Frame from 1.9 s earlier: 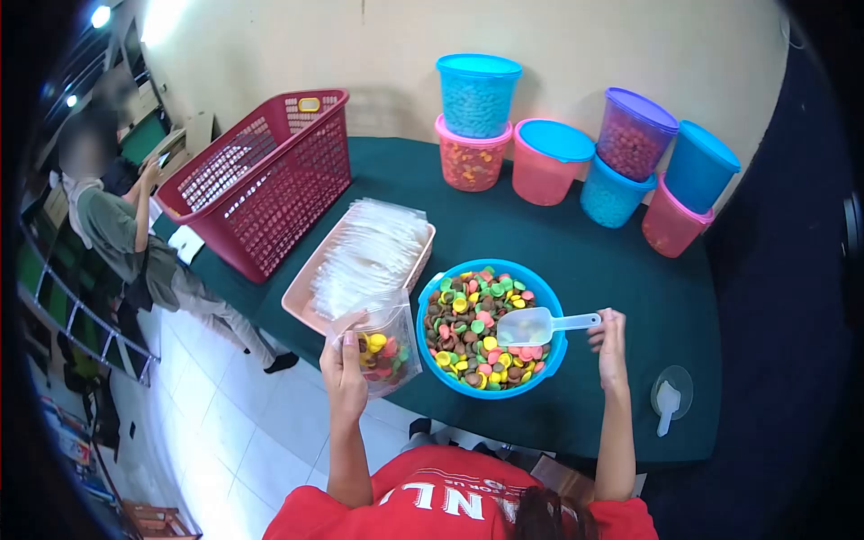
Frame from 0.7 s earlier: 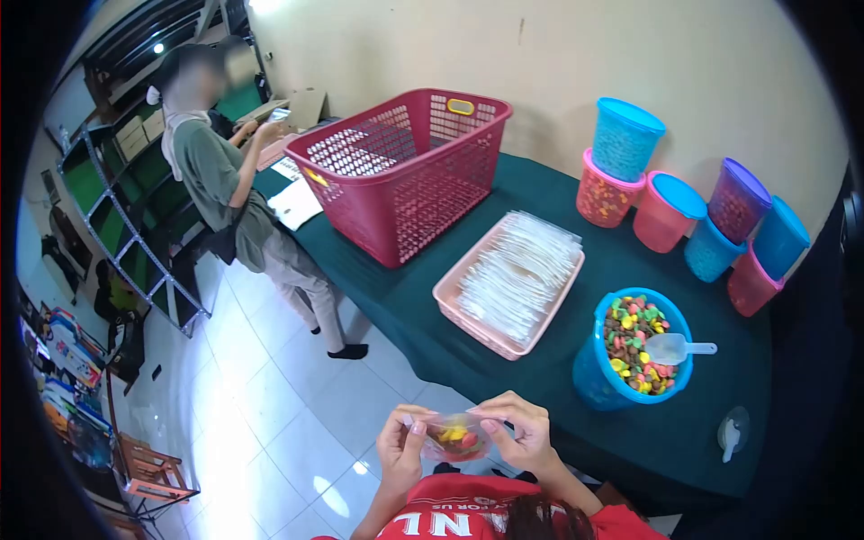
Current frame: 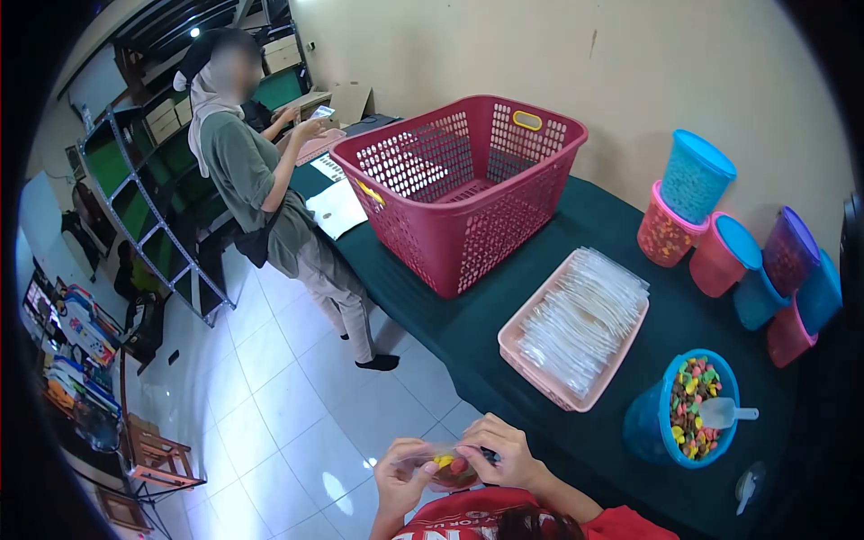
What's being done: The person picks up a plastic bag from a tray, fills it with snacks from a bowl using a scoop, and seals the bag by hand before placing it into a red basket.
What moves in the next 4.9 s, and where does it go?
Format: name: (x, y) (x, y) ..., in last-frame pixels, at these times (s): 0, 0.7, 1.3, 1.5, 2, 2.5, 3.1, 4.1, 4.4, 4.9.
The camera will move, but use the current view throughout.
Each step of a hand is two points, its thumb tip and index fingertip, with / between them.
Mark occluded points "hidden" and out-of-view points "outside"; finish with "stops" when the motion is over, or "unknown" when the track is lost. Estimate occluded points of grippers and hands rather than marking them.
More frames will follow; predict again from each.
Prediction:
clear plastic snack bag: (448, 467) (480, 397) (476, 377) (470, 375) (285, 152) (376, 201) (476, 258) stops
clear plastic snack bag: hidden hidden hidden hidden hidden hidden hidden (558, 387) (551, 420) (611, 481)
left hand: (433, 463)/(426, 448) (490, 340)/(491, 329) (478, 300)/(478, 290) (447, 293)/(446, 282) (276, 170)/(281, 167) (411, 189)/(409, 191) (417, 232)/(419, 252) (519, 344)/(580, 343) (528, 399)/(588, 381) (600, 497)/(647, 435)
right hand: (461, 450)/(462, 447) (500, 339)/(498, 323) (502, 305)/(502, 295) (497, 300)/(496, 287) (580, 280)/(579, 281) (552, 372)/(568, 357) (579, 356)/(587, 351) (587, 399)/(580, 402) (571, 434)/(572, 432) (619, 470)/(641, 452)

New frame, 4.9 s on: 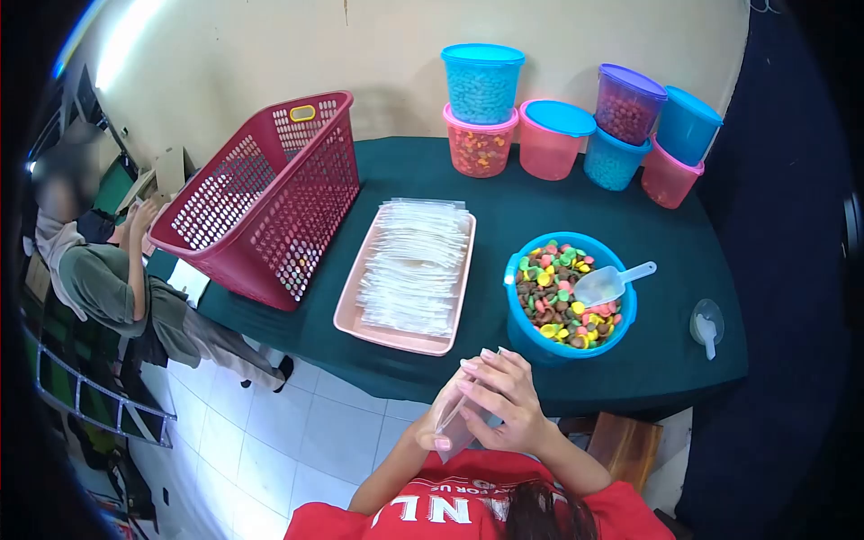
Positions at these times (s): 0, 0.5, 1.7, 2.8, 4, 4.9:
clear plastic snack bag: (456, 421) (543, 392) (506, 309) (529, 325) (561, 335) (592, 299)
left hand: (449, 443)/(491, 355) (556, 423)/(554, 346) (547, 343)/(527, 272) (560, 326)/(550, 285) (579, 388)/(556, 290) (531, 306)/(528, 304)
right hand: (463, 407)/(458, 385) (539, 384)/(550, 365) (537, 304)/(529, 274) (547, 308)/(541, 293) (606, 352)/(591, 345) (636, 325)/(631, 312)

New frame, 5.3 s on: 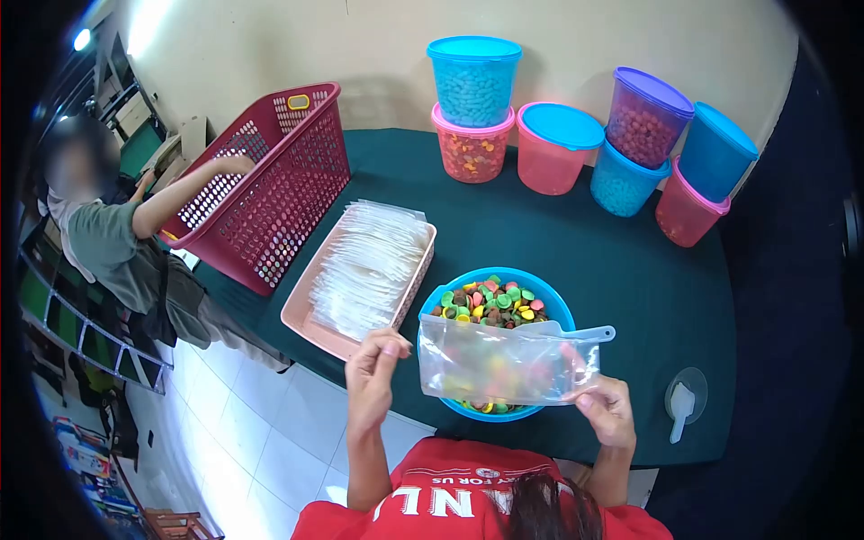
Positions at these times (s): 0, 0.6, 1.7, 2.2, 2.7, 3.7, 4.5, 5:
clear plastic snack bag: (502, 362) (468, 353) (407, 375) (419, 383) (420, 381) (423, 383) stops
translucent plastic scoop: (558, 337) (558, 337) (532, 343) (554, 310) (515, 290) (517, 317) (511, 328) (503, 332)
left hand: (395, 349)/(406, 349) (502, 400)/(507, 329) (428, 415)/(403, 344) (434, 424)/(422, 351) (435, 422)/(421, 348) (438, 429)/(424, 351) (453, 423)/(426, 343) (448, 424)/(423, 345)
right hand: (576, 404)/(562, 399) (517, 424)/(502, 394) (543, 353)/(554, 336) (570, 329)/(579, 315) (540, 311)/(518, 281) (539, 323)/(532, 297) (523, 318)/(529, 312) (506, 323)/(511, 312)

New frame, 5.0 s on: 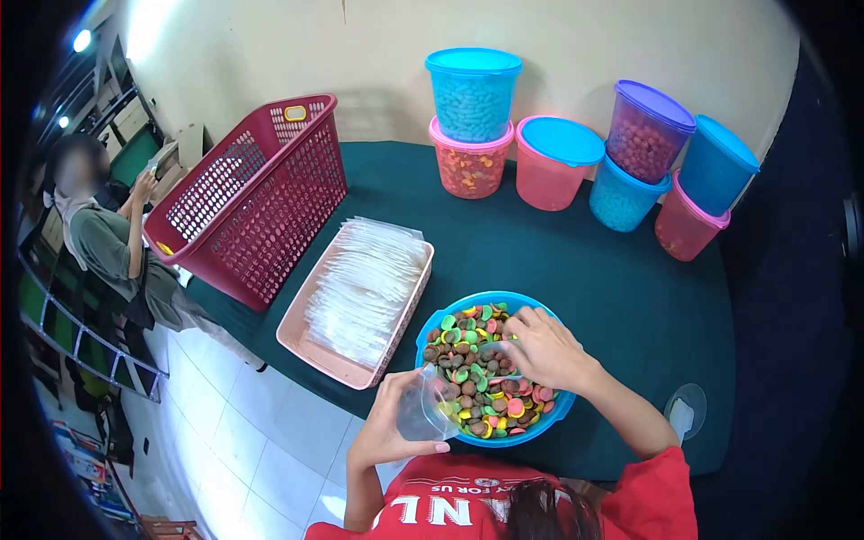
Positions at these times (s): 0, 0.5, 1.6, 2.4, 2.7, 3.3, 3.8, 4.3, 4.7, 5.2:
clear plastic snack bag: (427, 408) (412, 410) (446, 386) (465, 377) (472, 376) (388, 408) (397, 396) (448, 398) (460, 398) (464, 401)
translucent plastic scoop: (502, 358) (537, 349) (555, 346) (542, 345) (546, 330) (567, 375) (556, 385) (558, 382) (542, 385) (542, 389)
left hand: (446, 451)/(421, 372) (438, 451)/(407, 377) (466, 421)/(453, 356) (499, 417)/(474, 343) (501, 410)/(475, 336) (376, 438)/(370, 348) (379, 429)/(382, 352) (470, 436)/(447, 364) (483, 439)/(473, 365) (494, 438)/(478, 369)
right hand: (505, 349)/(511, 338) (485, 376)/(487, 361) (617, 321)/(620, 356) (594, 281)/(617, 314) (547, 304)/(571, 328) (568, 365)/(567, 367) (598, 379)/(578, 389) (628, 366)/(608, 380) (627, 341)/(604, 364) (617, 346)/(601, 374)

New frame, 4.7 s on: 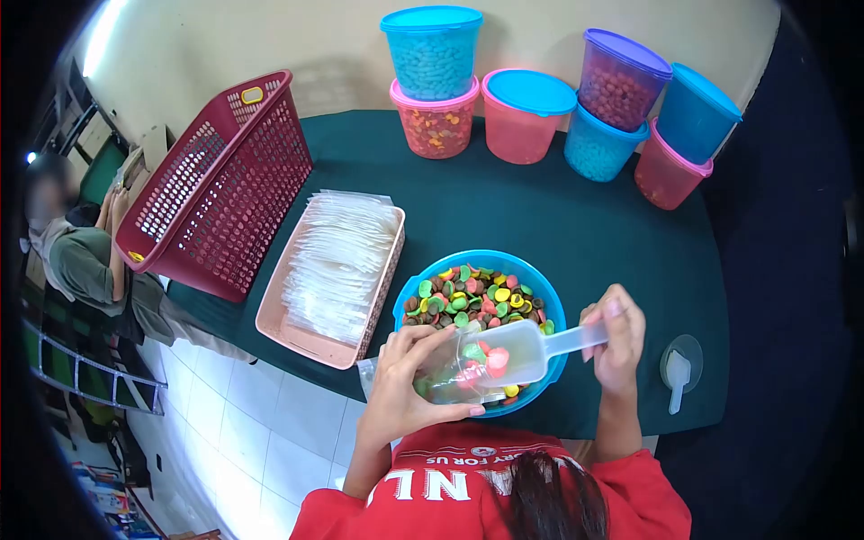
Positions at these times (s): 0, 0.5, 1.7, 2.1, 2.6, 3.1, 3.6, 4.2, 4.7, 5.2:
clear plastic snack bag: (443, 370) (447, 370) (482, 385) (419, 430) (325, 477) (280, 478) (216, 417) (164, 244) (230, 198) (230, 198)
translucent plastic scoop: (529, 348) (529, 353) (526, 326) stops
left hand: (474, 412)/(453, 333) (484, 410)/(458, 336) (499, 442)/(446, 371) (356, 452)/(356, 448) (268, 492)/(263, 491) (227, 471)/(221, 472) (158, 400)/(152, 400) (107, 254)/(96, 242) (163, 326)/(170, 317) (176, 332)/(181, 324)
right hand: (619, 295)/(596, 322) (609, 301)/(593, 334) (498, 409)/(482, 373) (408, 456)/(398, 422) (271, 498)/(269, 490) (230, 472)/(226, 462) (166, 378)/(167, 370) (246, 281)/(251, 279) (295, 317)/(292, 300) (296, 309)/(297, 298)

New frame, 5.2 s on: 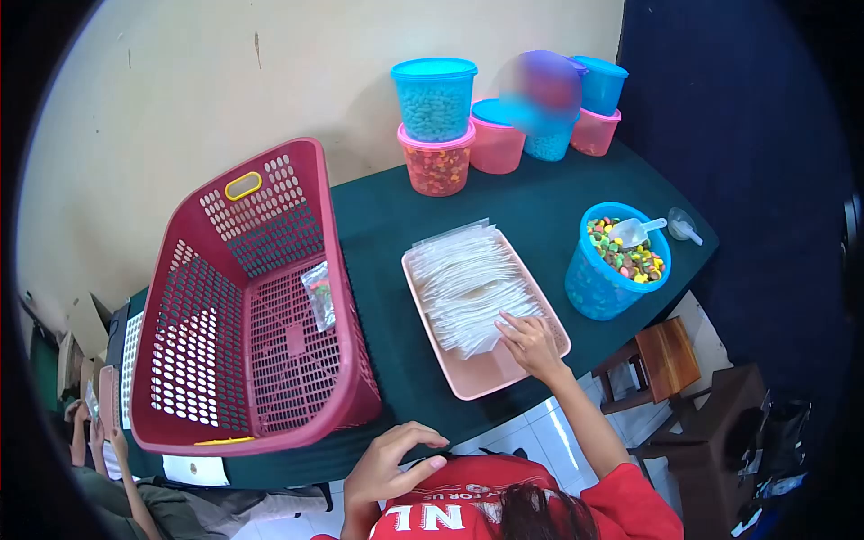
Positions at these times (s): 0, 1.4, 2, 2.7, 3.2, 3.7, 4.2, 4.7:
clear plastic snack bag: hidden (731, 368) (705, 267) (676, 239) (670, 224) (663, 232) (658, 240) (641, 247)
left hand: (440, 461)/(439, 445) (716, 379)/(717, 362) (709, 288)/(713, 260) (650, 238)/(643, 221) (641, 233)/(643, 218) (640, 247)/(638, 252) (641, 254)/(639, 264) (610, 258)/(605, 264)
right hand: (502, 339)/(499, 328) (709, 371)/(712, 377) (716, 296)/(718, 289) (698, 257)/(696, 250) (692, 234)/(684, 225) (683, 232)/(675, 231) (665, 226)/(654, 215) (654, 227)/(643, 218)

